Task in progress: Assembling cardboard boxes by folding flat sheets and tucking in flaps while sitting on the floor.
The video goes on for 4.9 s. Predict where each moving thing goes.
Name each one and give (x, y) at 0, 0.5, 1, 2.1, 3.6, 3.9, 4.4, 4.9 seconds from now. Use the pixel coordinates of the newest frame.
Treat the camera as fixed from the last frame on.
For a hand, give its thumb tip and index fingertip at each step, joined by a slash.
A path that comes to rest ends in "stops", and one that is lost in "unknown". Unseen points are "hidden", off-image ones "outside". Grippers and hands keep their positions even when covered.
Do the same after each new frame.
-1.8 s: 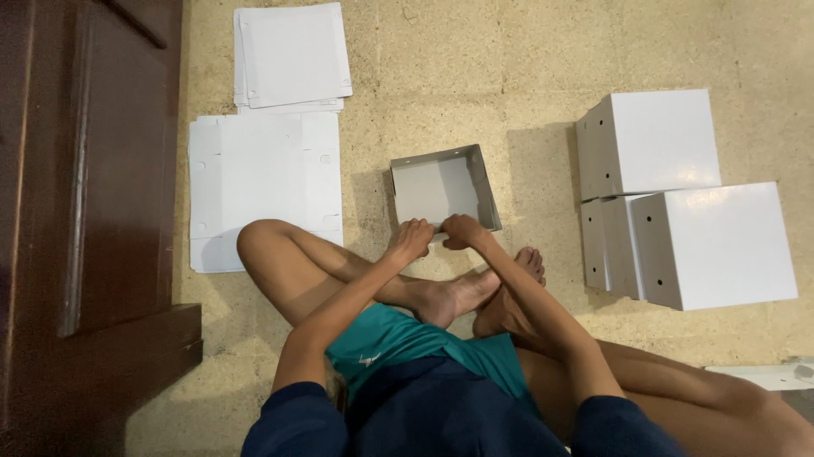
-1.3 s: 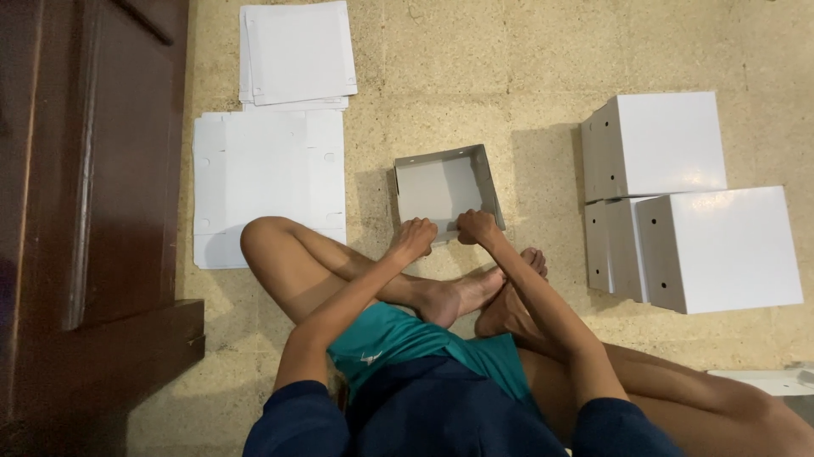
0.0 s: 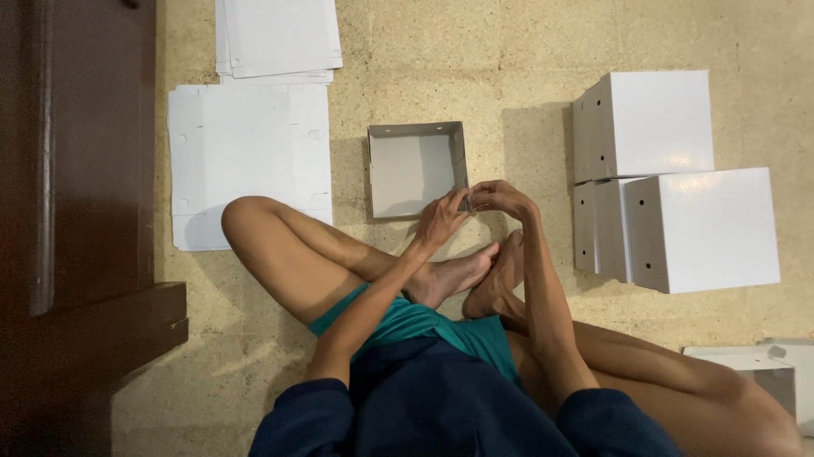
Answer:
open cardboard box with grey interior: (417, 170) (419, 168) (413, 159) (403, 143) stops
left hand: (466, 214)/(468, 190) (464, 212)/(462, 194) (455, 205)/(454, 192) (433, 193)/(435, 188) stops
right hand: (469, 200)/(469, 198) (474, 200)/(470, 193) (465, 193)/(463, 187) (437, 192)/(442, 188) stops

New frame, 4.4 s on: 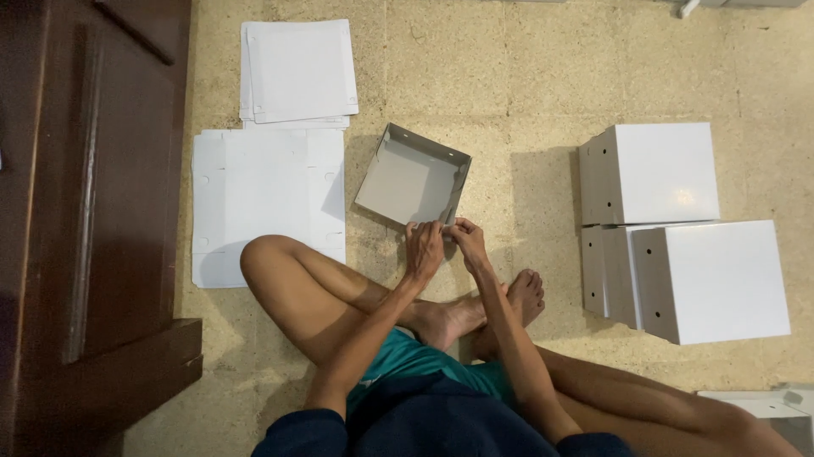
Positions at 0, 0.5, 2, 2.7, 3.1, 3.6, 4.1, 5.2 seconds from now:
open cardboard box with grey interior: (412, 180) (413, 180) (412, 180) (412, 177) (412, 179) (428, 188) (433, 202) (436, 203)
left hand: (437, 230)/(442, 227) (438, 231)/(444, 228) (442, 229)/(442, 231) (450, 232)/(445, 225) (443, 233)/(443, 224) (408, 240)/(416, 237) (421, 238)/(417, 247) (418, 245)/(417, 252)
right hand: (445, 229)/(448, 226) (444, 226)/(447, 225) (449, 224)/(451, 223) (449, 219)/(450, 216) (444, 218)/(446, 221) (448, 250)/(441, 224) (449, 241)/(447, 242) (455, 246)/(453, 247)

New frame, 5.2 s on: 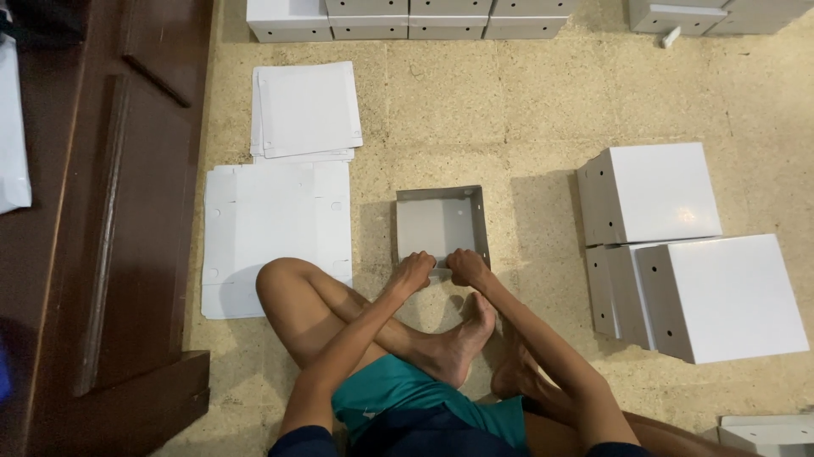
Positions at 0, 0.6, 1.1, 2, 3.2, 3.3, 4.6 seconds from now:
left hand: (425, 269)/(424, 276) (425, 269)/(425, 275) (425, 269)/(425, 274) (434, 269)/(426, 278) (430, 273)/(428, 280) (432, 273)/(429, 280) outside
right hand: (461, 270)/(460, 271) (456, 273)/(452, 270) (465, 270)/(462, 271) (493, 237)/(491, 238) (456, 287)/(450, 277) (455, 285)/(450, 275) (458, 271)/(446, 266)

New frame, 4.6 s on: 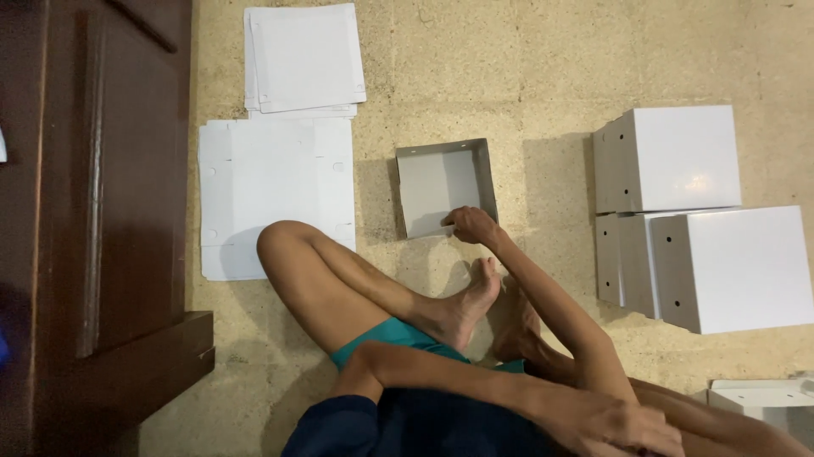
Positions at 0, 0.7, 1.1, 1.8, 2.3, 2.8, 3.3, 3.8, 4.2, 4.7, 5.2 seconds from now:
open cardboard box with grey interior: (446, 188) (445, 187) (443, 189) (444, 190) (443, 187) (436, 188) (489, 126) (630, 114) (654, 139) (662, 143) (663, 146)
left hand: outside (645, 442)/(659, 444) (642, 436)/(652, 443) (628, 417)/(641, 420) (542, 325)/(553, 317) (405, 184)/(398, 194) (463, 118)/(457, 126) (615, 98)/(605, 108) (665, 119)/(650, 128) (680, 133)/(663, 140) (693, 138)/(658, 146)
right hand: (459, 231)/(447, 225) (458, 226)/(446, 222) (454, 232)/(445, 225) (457, 233)/(446, 226) (444, 241)/(445, 227) (489, 174)/(493, 183) (560, 113)/(567, 118) (743, 86)/(747, 84) (771, 120)/(775, 118) (792, 119)/(792, 113) (777, 129)/(779, 126)

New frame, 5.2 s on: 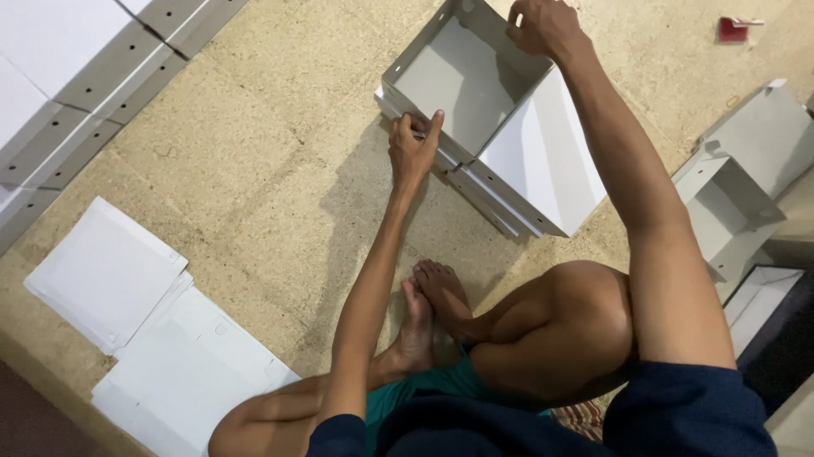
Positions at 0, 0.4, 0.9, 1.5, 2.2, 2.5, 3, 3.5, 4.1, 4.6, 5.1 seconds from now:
open cardboard box with grey interior: (466, 76) (486, 80) (508, 64) stops
flat white and grey cardboard lid sheet: (108, 273) (108, 273) (108, 273) (108, 273) (108, 273) (108, 273) (99, 268) (87, 278) (51, 298) (106, 274) (188, 253)
left hand: (440, 116)/(429, 132) (391, 185)/(384, 179) (286, 283)/(285, 282) (183, 341)/(176, 342) (138, 314)/(118, 319) (138, 305)/(111, 312) (121, 303)/(106, 312) (102, 310)/(90, 316) (62, 336)/(54, 338) (121, 321)/(114, 318) (175, 300)/(177, 297)
right hand: (512, 29)/(512, 23) (491, 18)/(486, 11) (331, 104)/(324, 105) (229, 188)/(231, 191) (185, 224)/(182, 213) (181, 228)/(184, 213) (154, 230)/(164, 220) (143, 241)/(148, 235) (119, 248)/(116, 245) (174, 223)/(165, 217) (244, 206)/(242, 202)

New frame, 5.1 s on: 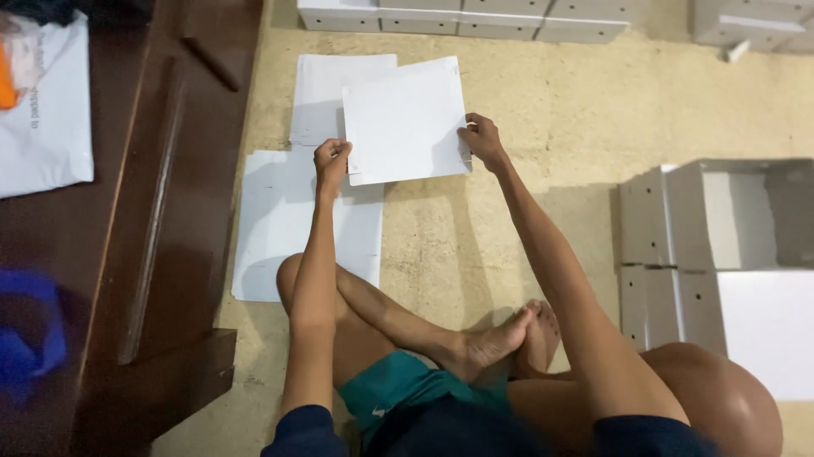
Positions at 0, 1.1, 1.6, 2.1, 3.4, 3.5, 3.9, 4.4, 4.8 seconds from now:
flat white and grey cardboard lid sheet: (406, 121) (458, 208) (458, 225) (454, 223) (457, 206) (454, 212) (449, 223) stops
left hand: (348, 143)/(347, 143) (408, 220)/(407, 218) (416, 239)/(409, 240) (412, 238)/(409, 227) (406, 217)/(405, 207) (404, 225)/(399, 208) (405, 234)/(399, 220) (418, 233)/(414, 221) (412, 212)/(416, 183)
right hand: (460, 129)/(459, 125) (509, 232)/(508, 224) (507, 247)/(506, 242) (508, 241)/(504, 242) (524, 218)/(517, 208) (514, 226)/(511, 210) (497, 242)/(507, 216) (495, 235)/(494, 211) (492, 219)/(495, 203)

